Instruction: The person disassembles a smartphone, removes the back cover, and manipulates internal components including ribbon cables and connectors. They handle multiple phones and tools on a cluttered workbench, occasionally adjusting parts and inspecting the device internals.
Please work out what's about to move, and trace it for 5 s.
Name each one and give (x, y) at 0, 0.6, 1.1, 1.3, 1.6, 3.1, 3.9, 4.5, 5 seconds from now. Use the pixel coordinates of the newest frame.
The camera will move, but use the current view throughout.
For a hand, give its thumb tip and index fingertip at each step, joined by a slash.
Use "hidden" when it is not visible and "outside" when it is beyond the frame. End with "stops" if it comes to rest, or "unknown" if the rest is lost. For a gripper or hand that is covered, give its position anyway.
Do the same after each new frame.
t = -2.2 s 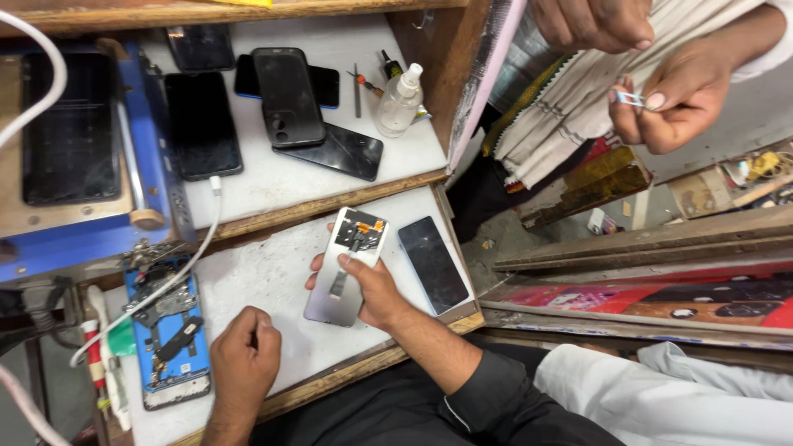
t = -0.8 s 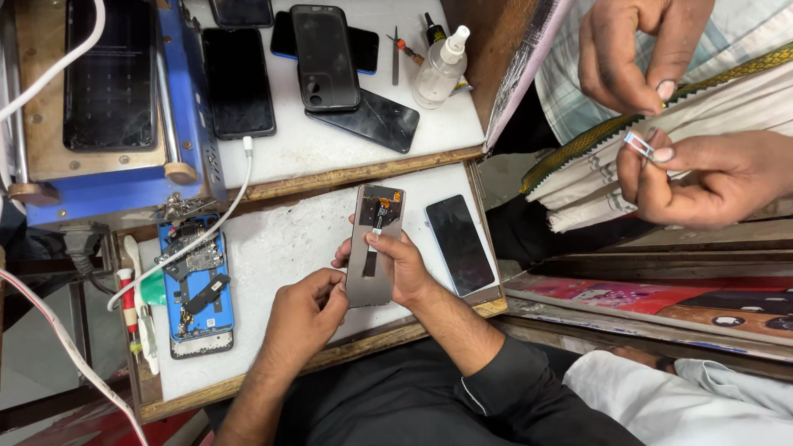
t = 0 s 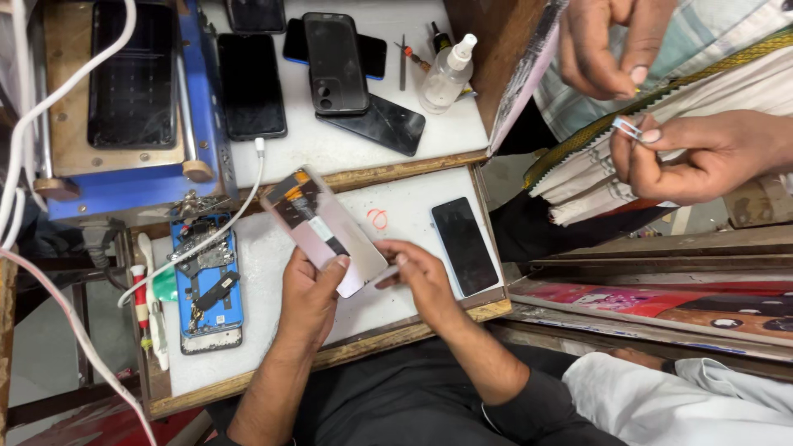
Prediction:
phone display panel with ribbon cable: (325, 232) (317, 251) (307, 261) (309, 265) (300, 267) (302, 268) (304, 276) (289, 277) (305, 284)
left hand: (342, 259)/(336, 237) (346, 273)/(340, 252) (342, 283)/(344, 274) (345, 285)/(348, 279) (336, 286)/(338, 282) (336, 287)/(326, 273) (342, 287)/(345, 293) (331, 291)/(333, 294) (339, 296)/(334, 297)
right hand: (397, 258)/(380, 243) (390, 269)/(380, 251) (390, 269)/(377, 258) (389, 266)/(377, 258) (385, 268)/(373, 259) (385, 270)/(372, 261) (381, 264)/(375, 259) (370, 268)/(365, 261) (379, 271)/(378, 266)

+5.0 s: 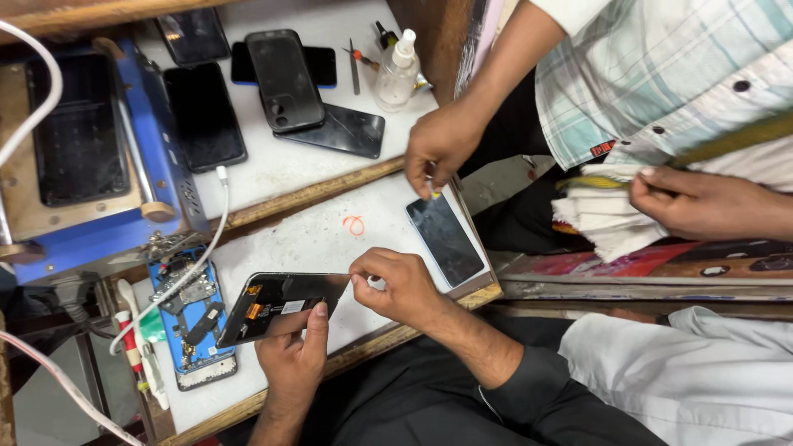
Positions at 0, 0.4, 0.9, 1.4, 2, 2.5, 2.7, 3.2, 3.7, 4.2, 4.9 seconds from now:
phone display panel with ribbon cable: (284, 305) (263, 296) (269, 287) (272, 284) (270, 285) (270, 287) (265, 286) (266, 283) (257, 278) stops
left hand: (321, 311)/(317, 312) (305, 311)/(303, 310) (299, 311)/(293, 288) (301, 314)/(294, 289) (300, 316)/(292, 286) (300, 316)/(290, 288) (295, 317)/(284, 286) (293, 310)/(282, 281) (288, 303)/(275, 273) (290, 302)/(280, 292) (282, 316)/(272, 277)
right hand: (355, 279)/(354, 274) (391, 246)/(389, 246) (351, 293)/(334, 282) (351, 300)/(334, 291) (351, 300)/(335, 291) (347, 299)/(333, 295) (348, 305)/(331, 295) (345, 298)/(330, 291) (349, 291)/(332, 282) (339, 295)/(337, 291) (341, 300)/(332, 288)

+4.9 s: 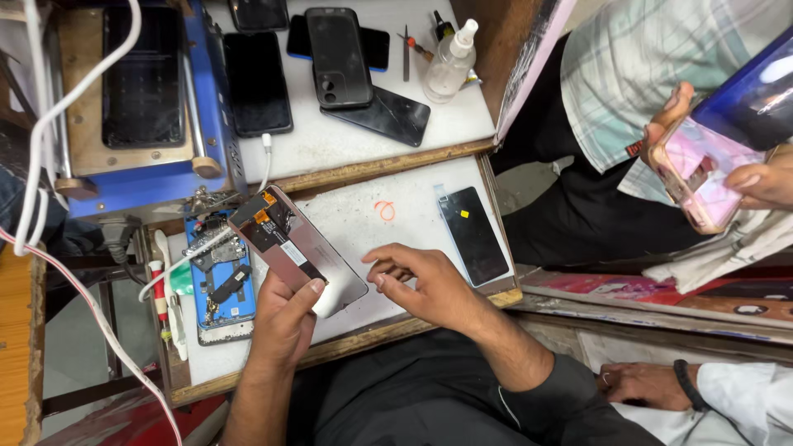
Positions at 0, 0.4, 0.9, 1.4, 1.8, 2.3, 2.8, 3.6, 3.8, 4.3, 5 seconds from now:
phone display panel with ribbon cable: (299, 250) (308, 258) (314, 264) (325, 266) (317, 263) (316, 267) (310, 273) (320, 279) (325, 280) (343, 290) (345, 292)
left hand: (318, 285)/(311, 247) (330, 289)/(323, 255) (339, 286)/(327, 256) (345, 289)/(334, 258) (338, 286)/(326, 254) (337, 288)/(325, 257) (332, 295)/(321, 269) (335, 300)/(331, 267) (343, 302)/(339, 272) (356, 315)/(356, 285) (357, 317)/(355, 285)
right hand: (378, 278)/(370, 265) (363, 282)/(350, 263) (360, 277)/(351, 270) (364, 270)/(353, 266) (367, 288)/(353, 266) (363, 287)/(350, 269) (359, 296)/(359, 293) (361, 286)/(343, 255) (362, 274)/(350, 260) (380, 247)/(366, 236) (382, 243)/(361, 233)

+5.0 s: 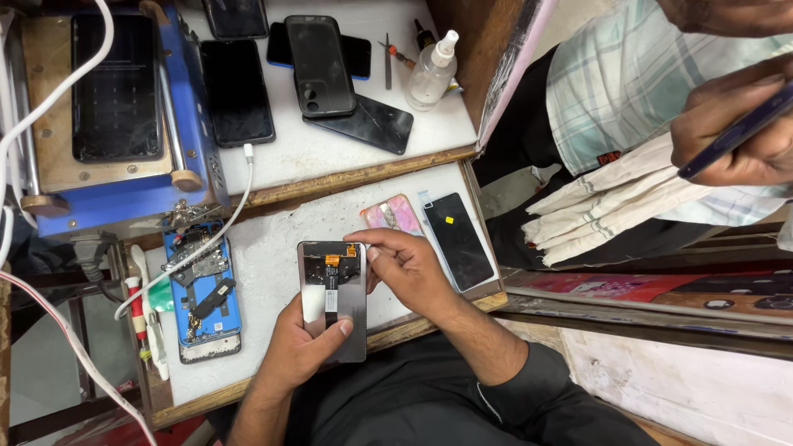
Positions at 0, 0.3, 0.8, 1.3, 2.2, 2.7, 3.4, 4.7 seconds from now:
right hand: (370, 251)/(348, 241) (371, 268)/(351, 226) (371, 248)/(349, 230) (373, 272)/(347, 231) (375, 253)/(352, 234) (372, 263)/(350, 229) (371, 249)/(349, 236) (365, 258)/(366, 266)

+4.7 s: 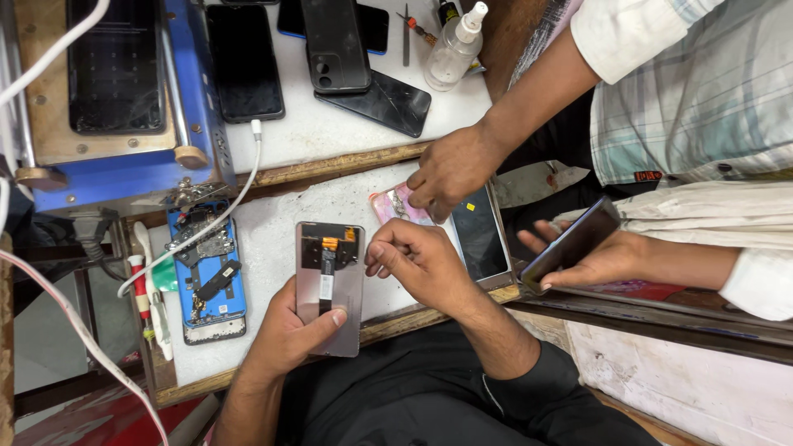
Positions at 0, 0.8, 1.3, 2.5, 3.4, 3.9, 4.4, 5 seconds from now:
phone display panel with ribbon cable: (328, 289) (321, 284) (318, 283) (324, 263) (334, 276) (332, 277) (335, 278) (301, 268)
left hand: (338, 314)/(338, 277) (335, 309)/(332, 271) (337, 306)/(331, 272) (334, 278)/(325, 245) (347, 293)/(341, 259) (345, 294)/(340, 261) (349, 298)/(343, 266) (313, 290)/(309, 251)
right hand: (373, 248)/(373, 256) (359, 263)/(344, 251) (362, 288)/(347, 251) (364, 270)/(347, 251) (369, 264)/(351, 243) (366, 253)/(351, 242) (369, 255)/(355, 244) (418, 336)/(402, 308)

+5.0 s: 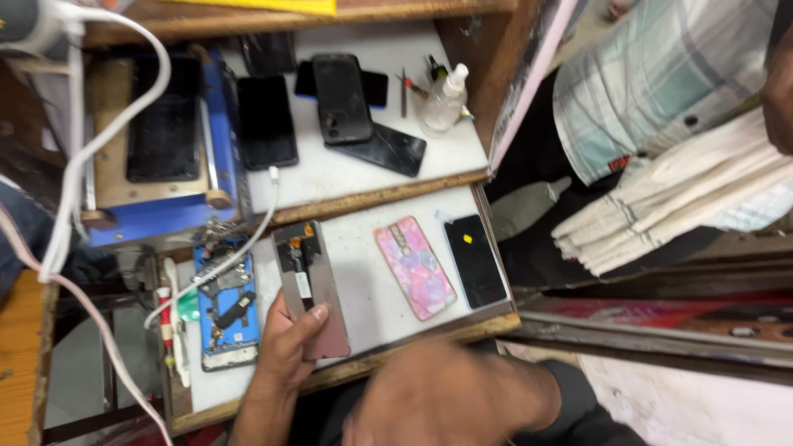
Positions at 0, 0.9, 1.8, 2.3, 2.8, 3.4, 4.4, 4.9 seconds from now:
phone display panel with ribbon cable: (311, 290) (328, 306) (325, 303) (324, 301) (324, 299) (315, 297) (320, 293) (312, 291)
left hand: (321, 309)/(318, 275) (343, 329)/(341, 295) (341, 325)/(338, 297) (341, 324)/(337, 295) (341, 322)/(338, 293) (331, 319)/(328, 288) (336, 316)/(329, 287) (328, 312)/(324, 281)
right hand: (409, 342)/(390, 312) (360, 273)/(349, 274) (359, 299)/(347, 277) (361, 296)/(348, 273) (361, 297)/(349, 273) (364, 322)/(344, 278) (361, 311)/(346, 279) (357, 329)/(342, 283)

